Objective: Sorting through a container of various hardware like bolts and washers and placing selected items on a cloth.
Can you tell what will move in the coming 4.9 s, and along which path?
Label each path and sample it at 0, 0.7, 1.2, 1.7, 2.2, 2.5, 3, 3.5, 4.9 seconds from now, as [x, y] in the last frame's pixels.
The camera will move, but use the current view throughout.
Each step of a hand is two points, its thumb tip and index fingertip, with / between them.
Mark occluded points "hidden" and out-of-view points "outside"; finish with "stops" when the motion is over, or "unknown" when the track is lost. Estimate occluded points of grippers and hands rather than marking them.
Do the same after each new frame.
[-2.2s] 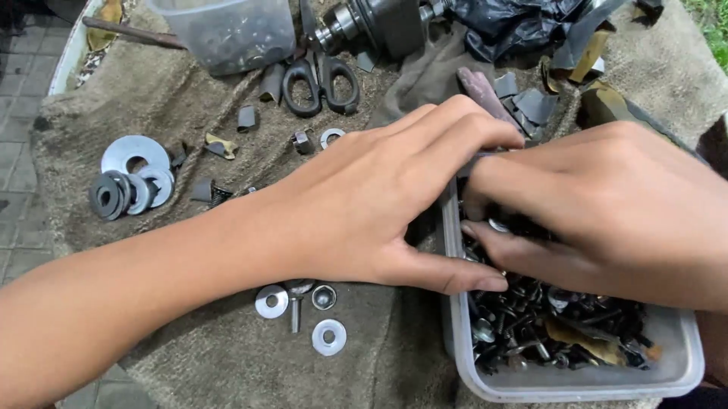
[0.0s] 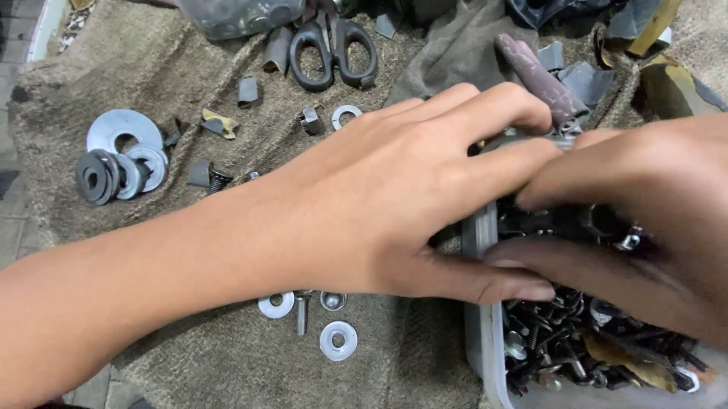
large dark nut: hidden hidden [588, 203] [610, 199] [617, 181] [619, 202] [622, 238] [626, 275] hidden
left hand: [543, 297]/[551, 171] [532, 322]/[562, 180] [536, 327]/[549, 184] [535, 325]/[546, 187] [543, 335]/[567, 111] [537, 329]/[549, 92] [545, 331]/[543, 85] [540, 335]/[543, 90] [542, 343]/[547, 104]

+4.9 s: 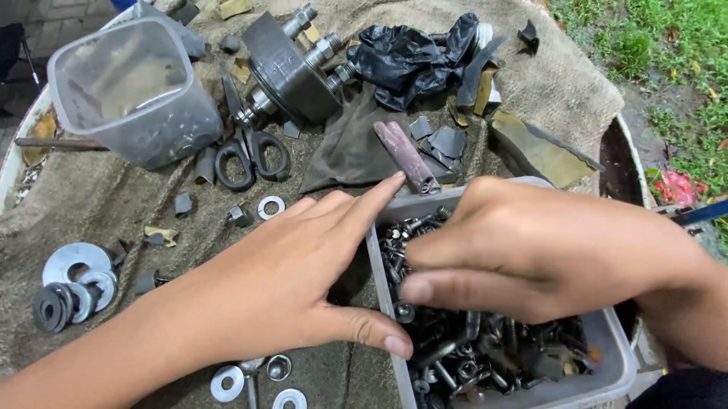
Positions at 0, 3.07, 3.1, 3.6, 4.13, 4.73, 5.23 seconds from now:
left hand: [408, 348]/[400, 169] [398, 338]/[395, 173] [398, 339]/[397, 175] [404, 350]/[398, 182] [399, 353]/[402, 188] [417, 391]/[415, 197] [409, 391]/[484, 214]

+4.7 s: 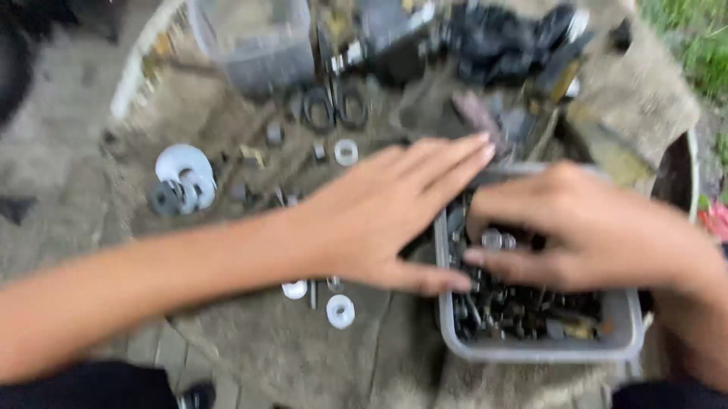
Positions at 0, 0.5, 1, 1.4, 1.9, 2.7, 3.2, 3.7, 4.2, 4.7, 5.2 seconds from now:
long dark bolt: hidden hidden hidden [602, 259] [611, 282] hidden hidden [544, 227] [526, 206] [524, 206] [529, 217]
large dark nut: [495, 240] hidden hidden hidden hidden hidden hidden hidden [460, 193] stops
left hand: [468, 289]/[489, 151] [456, 294]/[546, 175] [466, 292]/[536, 210] [465, 288]/[520, 232] [475, 265]/[487, 246] [469, 265]/[479, 238] [472, 259]/[492, 238] [505, 237]/[521, 200] [507, 212]/[508, 202] [504, 213]/[511, 196] [501, 220]/[505, 199]
right hand: [469, 264]/[501, 246] [612, 266]/[581, 251] [568, 283]/[535, 295] [612, 286]/[591, 252] [633, 307]/[612, 285] [564, 270]/[552, 259] [541, 281]/[517, 253] [560, 234]/[544, 228] [556, 224]/[551, 208] [535, 221]/[528, 202] [531, 231]/[532, 219]

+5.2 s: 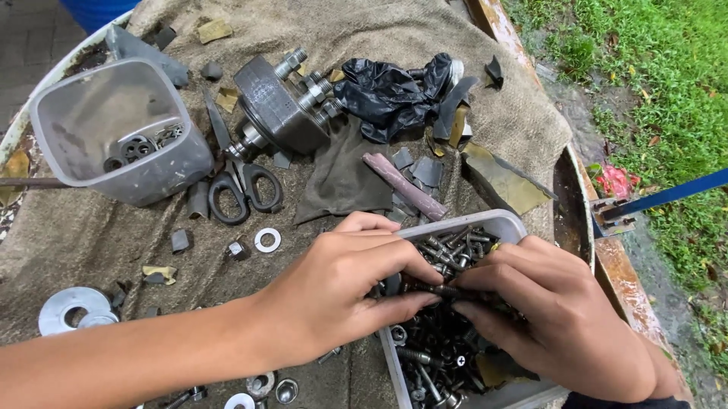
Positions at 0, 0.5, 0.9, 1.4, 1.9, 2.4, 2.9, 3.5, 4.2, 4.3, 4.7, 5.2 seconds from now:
long dark bolt: [457, 293] [456, 289] [454, 296] [460, 296] [515, 281] [565, 283] hidden hidden [523, 317] [480, 334] hidden hidden
left hand: [432, 305]/[431, 284] [434, 308]/[431, 284] [433, 307]/[431, 289] [433, 309]/[443, 283] [420, 298]/[462, 243] [418, 310]/[455, 243] [414, 311]/[457, 244] [413, 307]/[461, 245] [417, 294]/[465, 247] [414, 275]/[465, 246] [376, 237]/[416, 217] [260, 359]/[259, 331]
right hand: [462, 305]/[461, 289] [469, 297]/[464, 281] [472, 304]/[468, 298] [476, 306]/[473, 292] [522, 303]/[518, 293] [597, 331]/[569, 298] [518, 331]/[517, 336] [486, 317]/[483, 313] [552, 383]/[537, 337] [496, 371]/[483, 349] [511, 353]/[507, 338] [537, 336]/[516, 323]

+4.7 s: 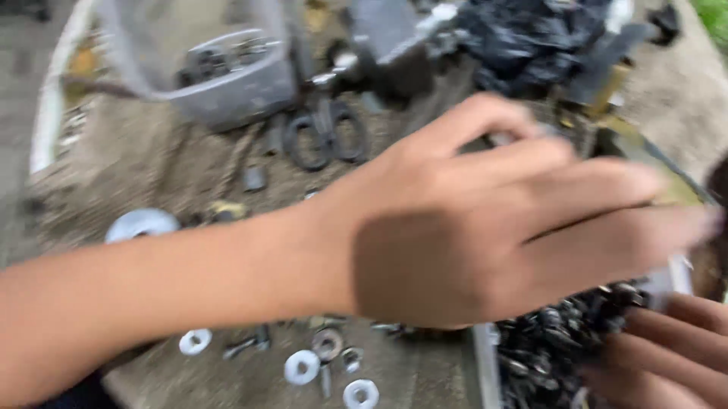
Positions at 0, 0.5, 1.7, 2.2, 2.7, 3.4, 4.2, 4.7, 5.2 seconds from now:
long dark bolt: hidden hidden hidden hidden [604, 361] [629, 362] [615, 346] [600, 344] [608, 347]
rusty washer: [328, 343] [328, 343] [328, 343] [328, 343] [328, 343] [328, 343] [328, 343] [363, 330] [429, 305]
dark hex bolt: [263, 337] hidden hidden hidden [269, 313] hidden hidden hidden hidden
left hand: [563, 233]/[619, 214] [344, 331]/[344, 299] [657, 321]/[627, 337] [305, 291]/[367, 293] [245, 338]/[253, 312] [211, 321]/[236, 293] [628, 398]/[595, 381] [348, 350]/[364, 290] [422, 316]/[486, 290]
right hand: [609, 377]/[602, 357] [607, 349]/[586, 329] unknown

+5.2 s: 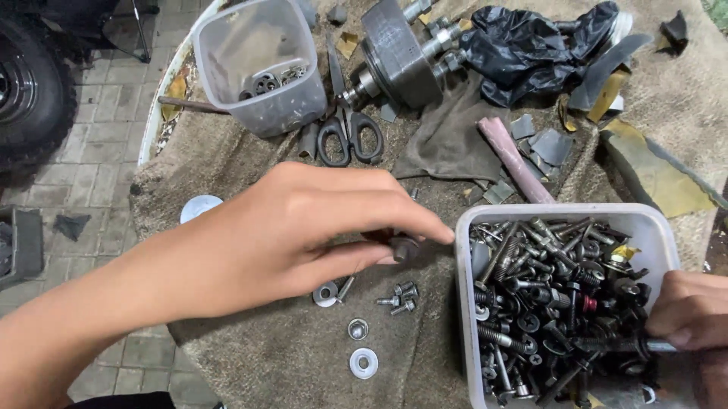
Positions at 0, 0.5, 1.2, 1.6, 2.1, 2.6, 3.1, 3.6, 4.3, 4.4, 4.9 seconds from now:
long dark bolt: [623, 344] [624, 341] [683, 362] [614, 336] hidden hidden hidden hidden hidden hidden hidden
rusty washer: [403, 247] [393, 268] [497, 249] hidden hidden hidden hidden hidden hidden hidden hidden
left hand: [400, 259]/[447, 237] [421, 251]/[455, 250] [474, 269]/[533, 233] [493, 369]/[587, 197] [490, 347]/[567, 189] [484, 351]/[568, 191] [484, 361]/[562, 188] [486, 363]/[568, 187] [489, 355]/[572, 188] [493, 357]/[569, 189] [497, 376]/[585, 194]
right hand: [708, 365]/[676, 343] outside/[671, 332] [693, 361]/outside outside/[633, 361] [582, 277]/[561, 271] [537, 289]/[563, 305] [531, 303]/[558, 326] [521, 364]/[563, 376] [593, 358]/[622, 362] [541, 385]/[603, 386] [565, 359]/[578, 363]

